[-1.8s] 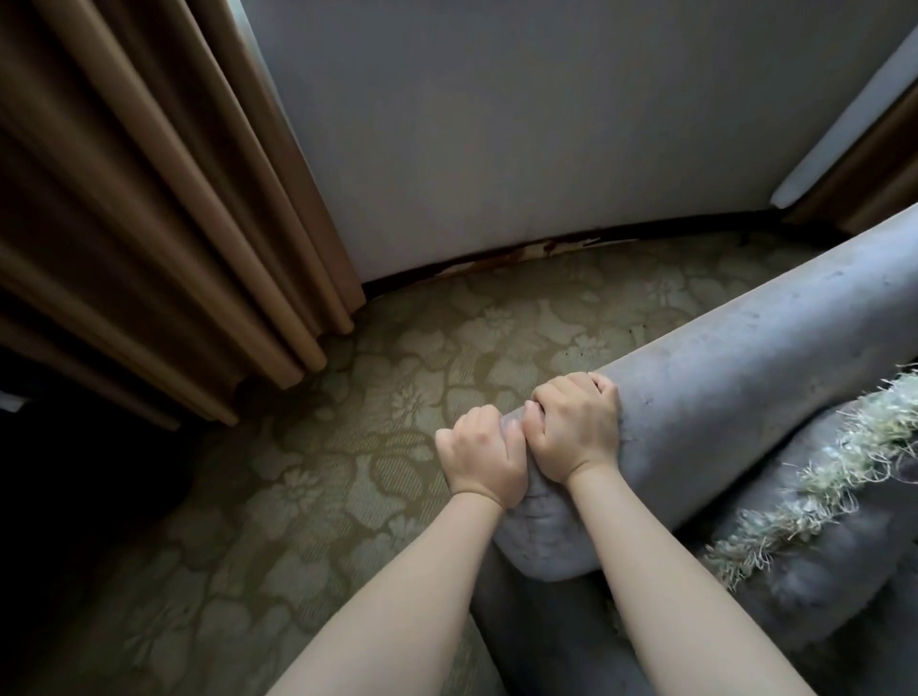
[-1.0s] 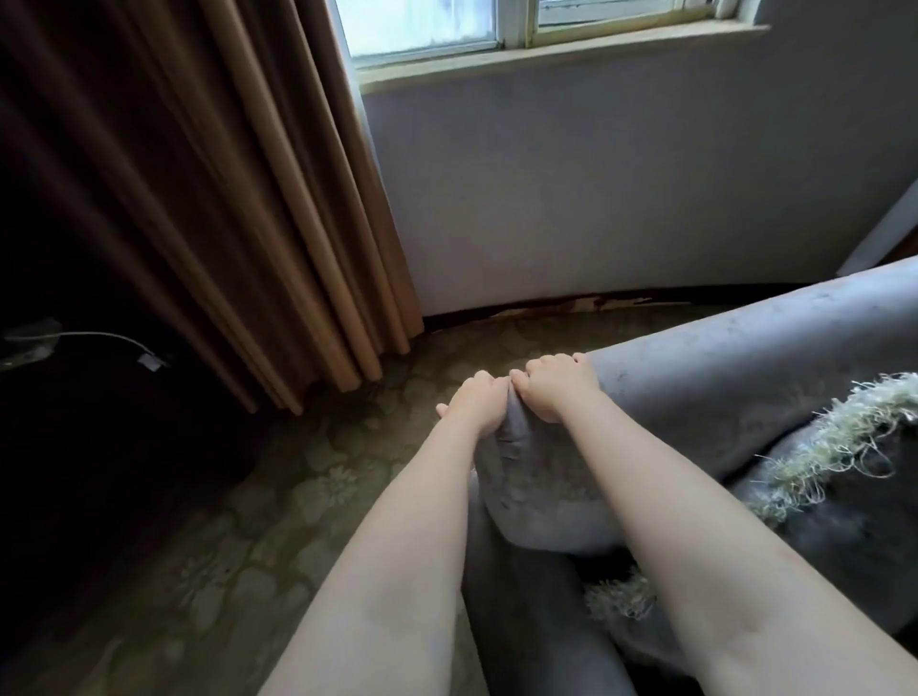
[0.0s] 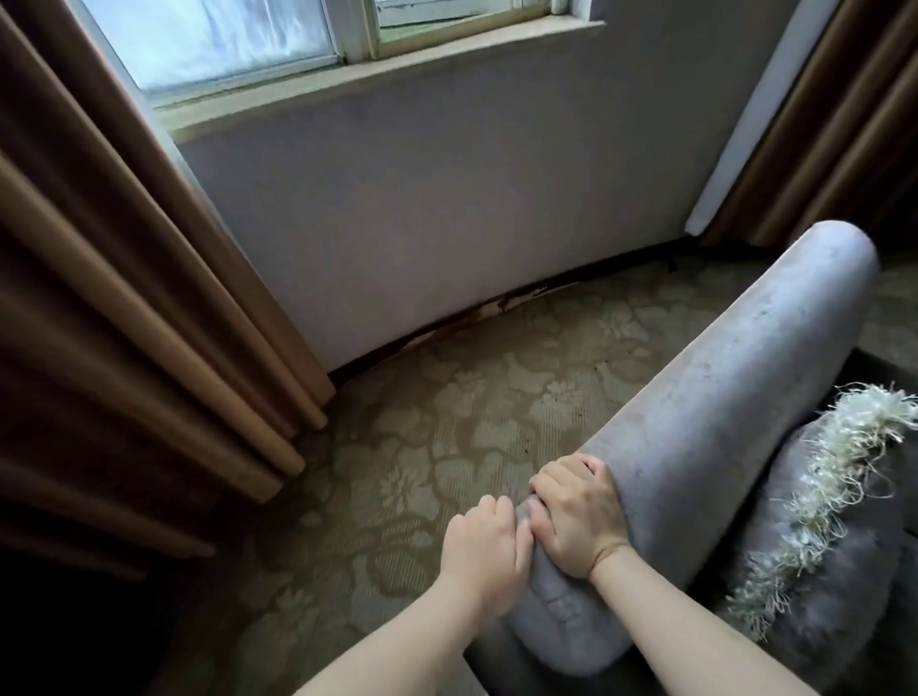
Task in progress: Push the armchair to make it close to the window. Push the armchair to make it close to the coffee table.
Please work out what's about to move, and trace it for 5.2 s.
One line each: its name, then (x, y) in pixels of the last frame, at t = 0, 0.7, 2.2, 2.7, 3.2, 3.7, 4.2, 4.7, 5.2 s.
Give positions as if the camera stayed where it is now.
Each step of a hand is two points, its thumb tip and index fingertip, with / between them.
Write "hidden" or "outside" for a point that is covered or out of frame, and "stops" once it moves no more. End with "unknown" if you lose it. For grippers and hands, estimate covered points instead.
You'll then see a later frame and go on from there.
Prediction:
gray velvet armchair with fringed cushion: (760, 524) (787, 549) (787, 549) (787, 549) (787, 549) (787, 549) (787, 549) (783, 575) (750, 535)
left hand: (528, 525)/(508, 546) (459, 411)/(464, 389) (720, 194)/(755, 190) (813, 206)/(860, 209) (902, 262)/outside outside (795, 252)/(773, 267) (789, 237)/(776, 260) (789, 235)/(774, 255)
right hand: (535, 498)/(543, 504) (507, 363)/(519, 372) (778, 187)/(795, 203) (877, 227)/(906, 246) (896, 266)/(885, 288) (851, 265)/(794, 265) (835, 256)/(788, 261) (829, 235)/(818, 242) (801, 229)/(797, 244)

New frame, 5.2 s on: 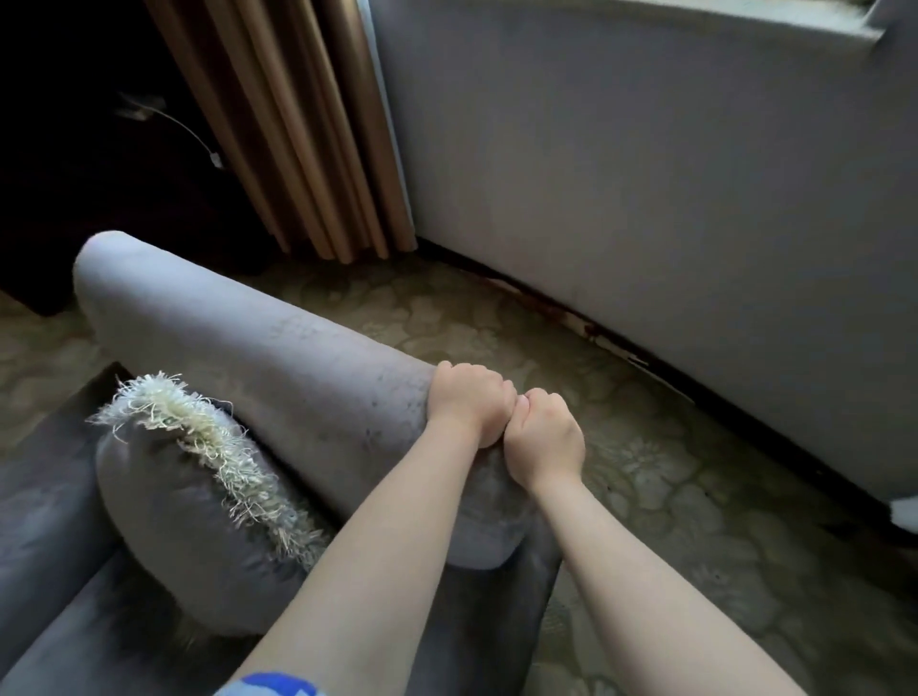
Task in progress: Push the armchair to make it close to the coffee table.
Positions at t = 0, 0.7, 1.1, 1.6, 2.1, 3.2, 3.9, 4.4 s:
gray velvet armchair with fringed cushion: (258, 509) (259, 576) (251, 571) (253, 571) (242, 654) (258, 651) (268, 641) (254, 679)
left hand: (508, 386)/(493, 395) (569, 501)/(537, 496) (562, 484)/(539, 497) (571, 489)/(549, 495) outside/(598, 677) outside/(611, 693) outside/(614, 669) outside
right hand: (525, 397)/(523, 416) (592, 521)/(594, 532) (595, 515)/(578, 519) (593, 516)/(588, 550) outside outside outside outside

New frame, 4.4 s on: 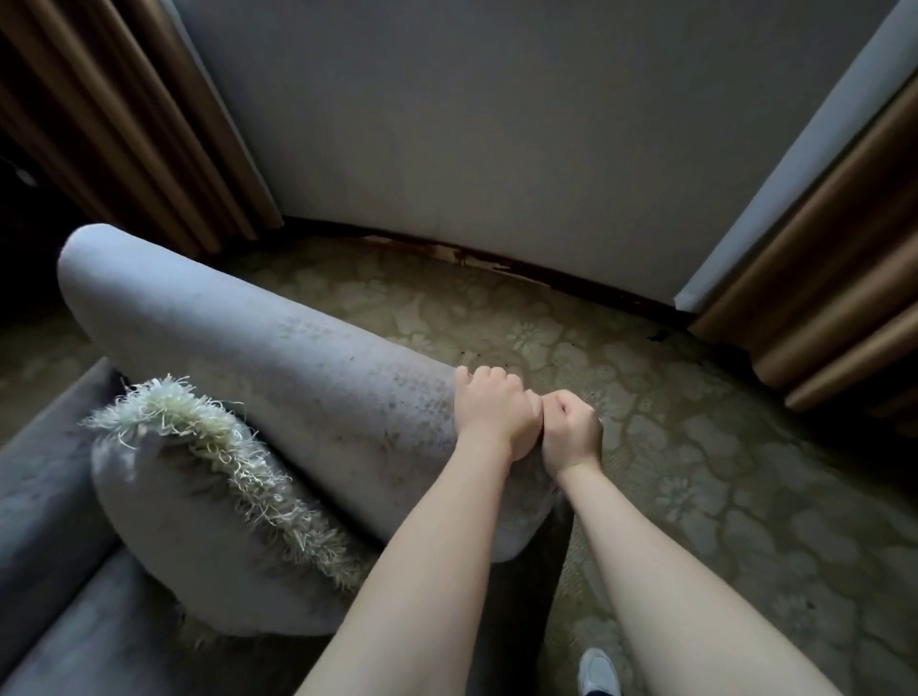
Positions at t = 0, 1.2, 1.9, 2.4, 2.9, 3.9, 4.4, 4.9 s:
gray velvet armchair with fringed cushion: (251, 502) (294, 555) (305, 553) (302, 499) (282, 565) (288, 616) (327, 621) (326, 630)
left hand: (525, 385)/(507, 392) (531, 382)/(508, 389) (585, 432)/(565, 448) (571, 416)/(552, 430) (574, 418)/(552, 420) (614, 506)/(588, 511) (611, 507)/(586, 517) (612, 503)/(588, 510)
right hand: (548, 399)/(540, 423) (552, 400)/(551, 421) (608, 447)/(600, 458) (596, 430)/(599, 446) (601, 425)/(600, 439) (646, 523)/(645, 538) (640, 519)/(641, 530) (644, 518)/(640, 526)

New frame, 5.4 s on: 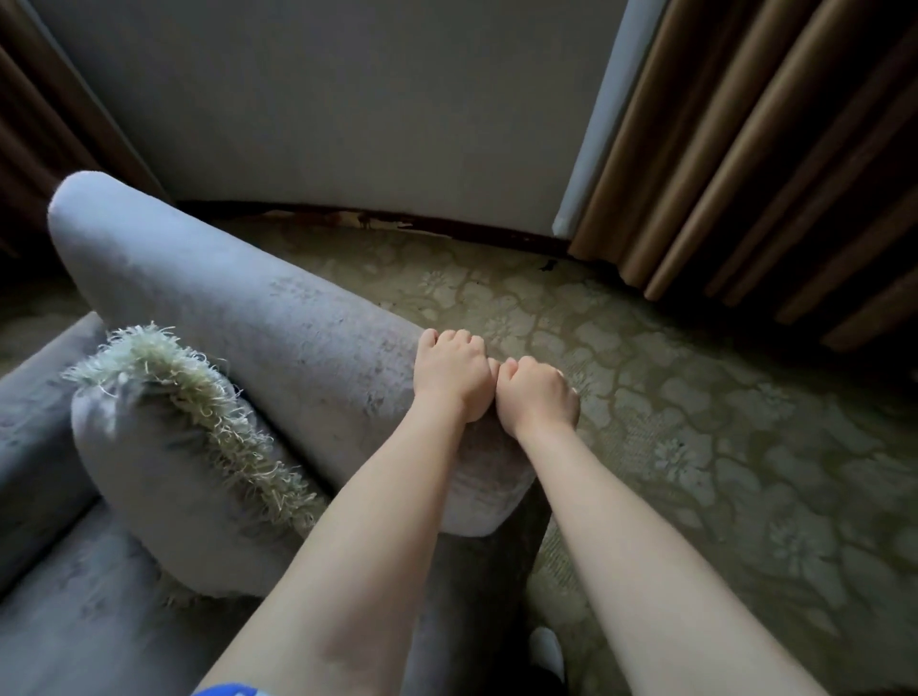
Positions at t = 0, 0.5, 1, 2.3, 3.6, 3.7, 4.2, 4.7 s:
gray velvet armchair with fringed cushion: (222, 466) (242, 409) (254, 426) (231, 518) (237, 535) (232, 555) (232, 587) (252, 552)
left hand: (491, 349)/(472, 354) (491, 338)/(479, 355) (489, 334)/(474, 349) (511, 388)/(491, 396) (529, 408)/(509, 410) (529, 419)/(507, 417) (555, 477)/(529, 476) (557, 476)/(529, 492)
right hand: (514, 356)/(519, 373) (522, 352)/(526, 373) (514, 346)/(519, 364) (540, 400)/(542, 416) (559, 421)/(556, 436) (561, 434)/(557, 446) (588, 496)/(585, 507) (582, 494)/(581, 507)

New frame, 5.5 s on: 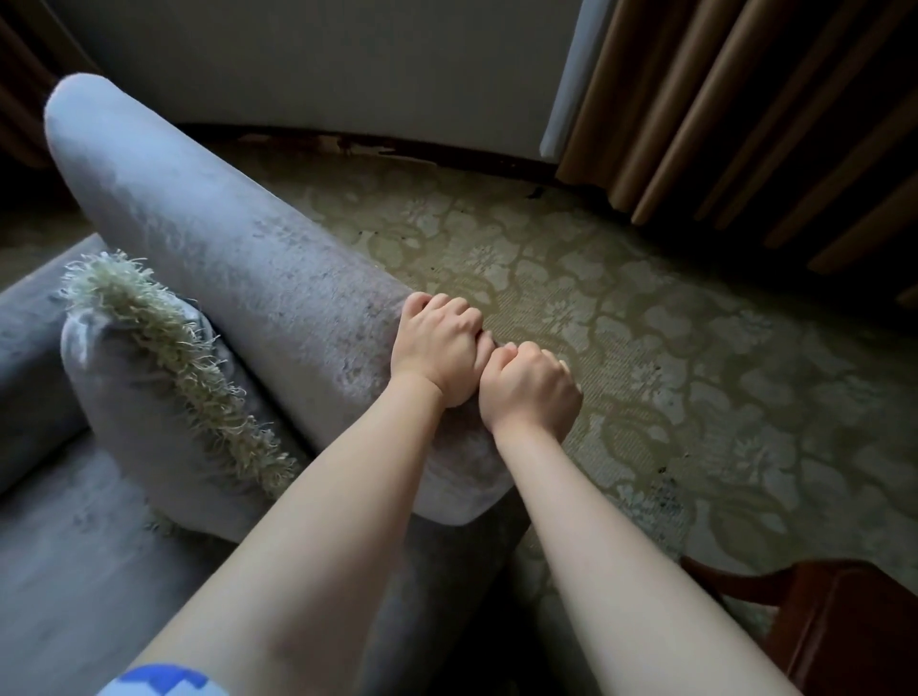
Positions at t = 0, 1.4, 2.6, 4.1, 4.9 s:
gray velvet armchair with fringed cushion: (201, 416) (175, 442) (155, 503) (180, 636) (250, 667)
left hand: (484, 327)/(466, 342) (509, 382)/(483, 395) (515, 422)/(491, 428) outside outside
right hand: (514, 345)/(519, 360) (535, 405)/(534, 423) (546, 449)/(546, 459) outside outside

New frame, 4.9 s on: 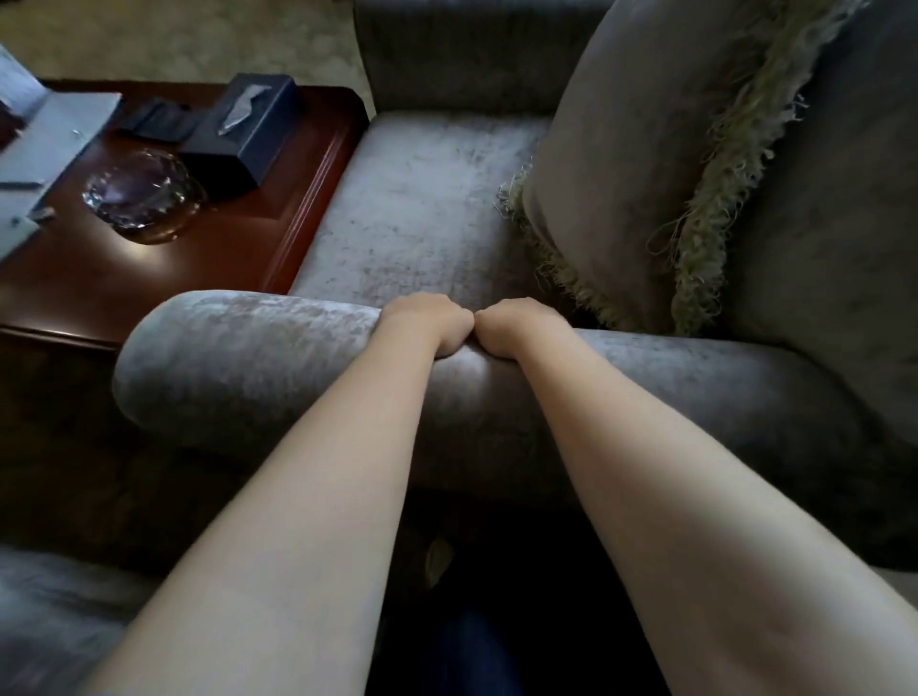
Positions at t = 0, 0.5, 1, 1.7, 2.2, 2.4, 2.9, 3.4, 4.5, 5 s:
gray velvet armchair with fringed cushion: (559, 273) (547, 277) (550, 278) (400, 262) (396, 273) (407, 276) (467, 288) (611, 270) (655, 268) (641, 284)
left hand: (454, 313)/(438, 321) (461, 310)/(437, 320) (465, 313)/(445, 324) (133, 329)/(158, 351) (129, 357)/(158, 378) (131, 348)/(157, 373) (136, 369)/(159, 396) (591, 336)/(556, 319) (699, 364)/(667, 377) (711, 384)/(673, 400)
right hand: (480, 315)/(487, 331) (492, 311)/(507, 332) (500, 318)/(522, 343) (144, 307)/(165, 315) (153, 333)/(183, 345) (163, 337)/(193, 344) (144, 354)/(176, 351) (738, 348)/(743, 362) (719, 360)/(726, 368) (718, 387)/(730, 409)

